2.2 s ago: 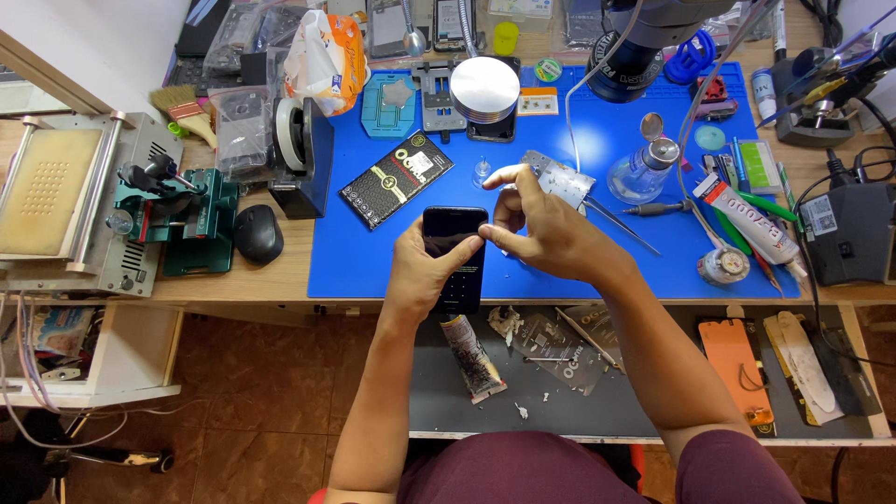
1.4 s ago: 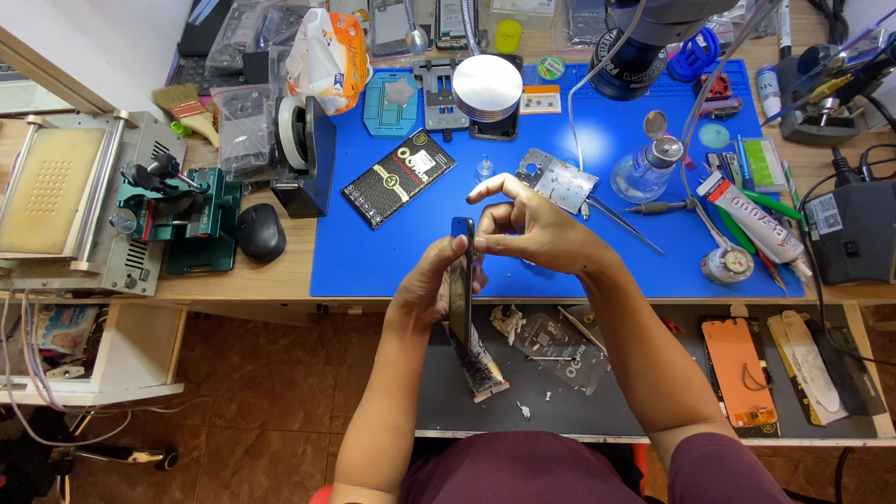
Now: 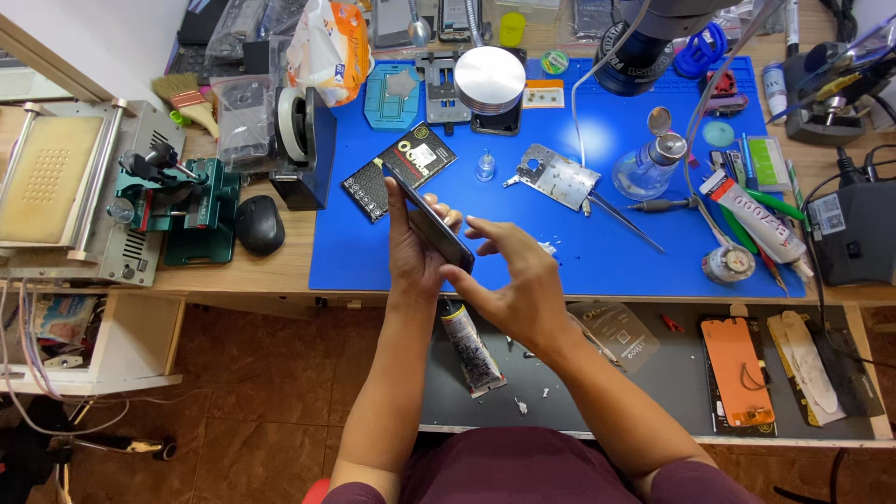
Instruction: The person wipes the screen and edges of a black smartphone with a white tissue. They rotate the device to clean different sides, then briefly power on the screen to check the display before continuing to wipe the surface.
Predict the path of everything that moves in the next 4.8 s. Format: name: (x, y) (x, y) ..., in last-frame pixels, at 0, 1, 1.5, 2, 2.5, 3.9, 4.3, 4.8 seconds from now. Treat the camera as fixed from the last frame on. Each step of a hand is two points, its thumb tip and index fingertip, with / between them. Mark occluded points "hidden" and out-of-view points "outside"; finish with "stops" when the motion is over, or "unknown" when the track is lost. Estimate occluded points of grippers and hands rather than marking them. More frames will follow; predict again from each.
black smartphone: (428, 220) (433, 197) (429, 197) (432, 204) (442, 206) (438, 205) (454, 231) (456, 238)
crumpled white tissue: (547, 248) (547, 248) (547, 248) (547, 248) (547, 248) (547, 248) (552, 227) (567, 228)
left hand: (389, 190)/(423, 210) (418, 205)/(422, 168) (435, 217)/(424, 183) (452, 224)/(425, 192) (475, 229)/(418, 188) (442, 208)/(446, 199) (440, 224)/(456, 208) (435, 226)/(468, 218)
right hand: (447, 277)/(469, 226) (487, 215)/(476, 202) (456, 258)/(463, 225) (472, 240)/(464, 224) (496, 233)/(505, 200) (514, 264)/(522, 230) (548, 220)/(534, 209) (564, 216)/(556, 206)

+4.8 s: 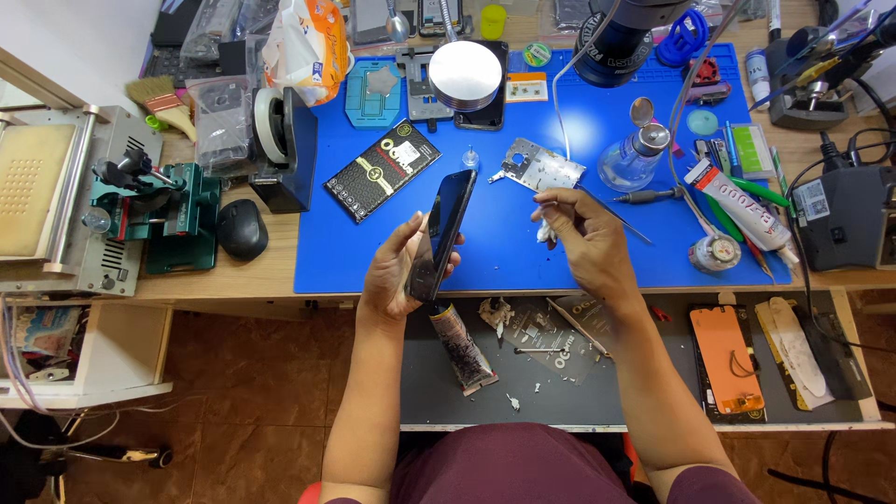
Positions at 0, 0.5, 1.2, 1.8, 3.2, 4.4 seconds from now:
black smartphone: (441, 237) (452, 231) (473, 215) (458, 214) (448, 198) (493, 233)
crumpled white tissue: (545, 227) (570, 236) (555, 230) (542, 225) (656, 137) (508, 203)
left hand: (419, 226)/(452, 217) (433, 215)/(468, 220) (450, 210)/(465, 192) (427, 211)/(453, 184) (421, 202)/(438, 178) (429, 212)/(500, 203)
right hand: (547, 212)/(538, 202) (570, 215)/(554, 207) (513, 245)/(497, 255) (543, 219)/(536, 208) (660, 139)/(657, 131) (524, 217)/(506, 209)

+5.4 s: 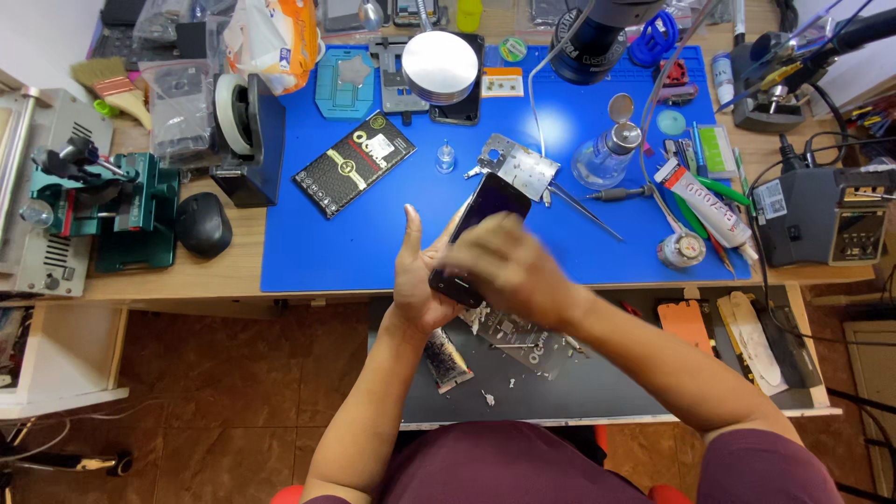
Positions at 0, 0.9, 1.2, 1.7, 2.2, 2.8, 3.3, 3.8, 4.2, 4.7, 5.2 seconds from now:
black smartphone: (482, 235) (470, 244) (468, 244) (464, 248) (470, 242) (467, 250) (473, 232) (423, 214) (412, 214) (429, 228) (429, 231)
crumpled white tissue: hidden hidden (467, 225) hidden hidden (470, 193) (446, 228) (422, 264) (428, 265) (441, 275) (447, 258)
left hand: (406, 217)/(479, 208) (394, 217)/(489, 213) (388, 222)/(485, 213) (383, 218)/(480, 209) (382, 219)/(476, 209) (387, 219)/(478, 208) (387, 223)/(462, 216) (352, 207)/(405, 183) (354, 203)/(398, 183) (398, 207)/(425, 188) (401, 213)/(444, 200)
right hand: (452, 266)/(435, 266) (463, 244)/(456, 242) (463, 235)/(464, 225) (460, 231)/(457, 220) (447, 255)/(436, 253) (471, 200)/(473, 199) (423, 282)/(420, 281) (428, 280)/(421, 272) (435, 276)/(427, 270) (445, 291)/(438, 284) (461, 267)/(440, 265)

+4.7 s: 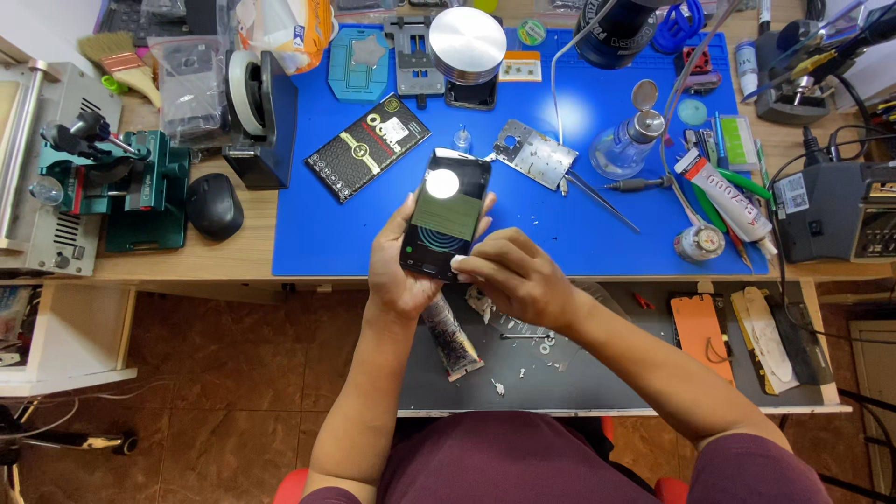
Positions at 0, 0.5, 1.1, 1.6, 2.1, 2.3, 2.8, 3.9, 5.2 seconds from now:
crumpled white tissue: (459, 263) (465, 246) (456, 257) (475, 204) (458, 241) (455, 242) (499, 218) (482, 208) (499, 173)
left hand: (415, 192)/(443, 174) (419, 199)/(463, 186) (413, 210)/(445, 182) (414, 215)/(444, 198) (409, 212)/(447, 189) (405, 204)/(443, 181) (407, 208)/(435, 180) (454, 232)/(457, 201) (451, 227)/(460, 201)
right hand: (463, 279)/(455, 272) (479, 255)/(458, 253) (465, 270)/(446, 269) (478, 211)/(473, 207) (466, 247)/(450, 247) (462, 250)/(448, 248) (508, 233)/(500, 222) (492, 210)/(484, 210) (508, 186)/(498, 177)

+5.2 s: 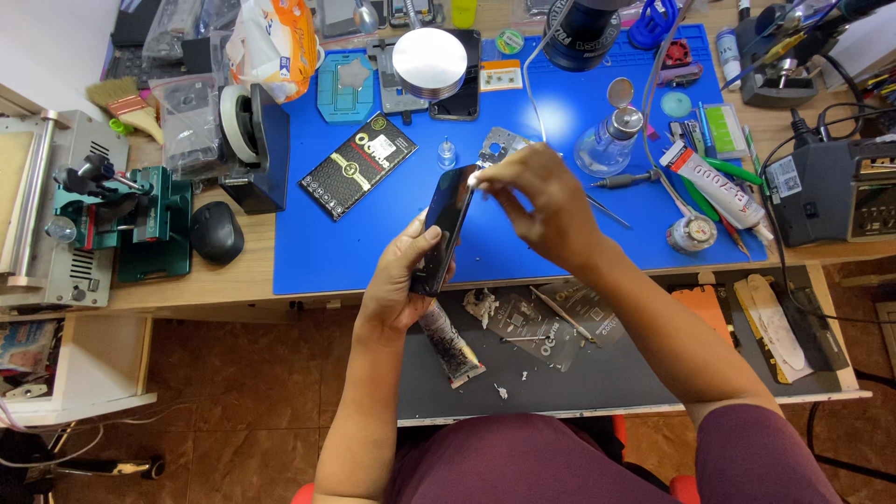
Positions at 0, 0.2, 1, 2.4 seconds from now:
crumpled white tissue: (476, 179) (479, 178) (443, 263) (452, 232)
left hand: (438, 234)/(447, 208) (446, 243)/(449, 212) (444, 243)/(445, 210) (396, 219)/(428, 192)
right hand: (486, 191)/(474, 183) (486, 188)/(478, 184) (450, 275)/(437, 276) (463, 234)/(449, 238)

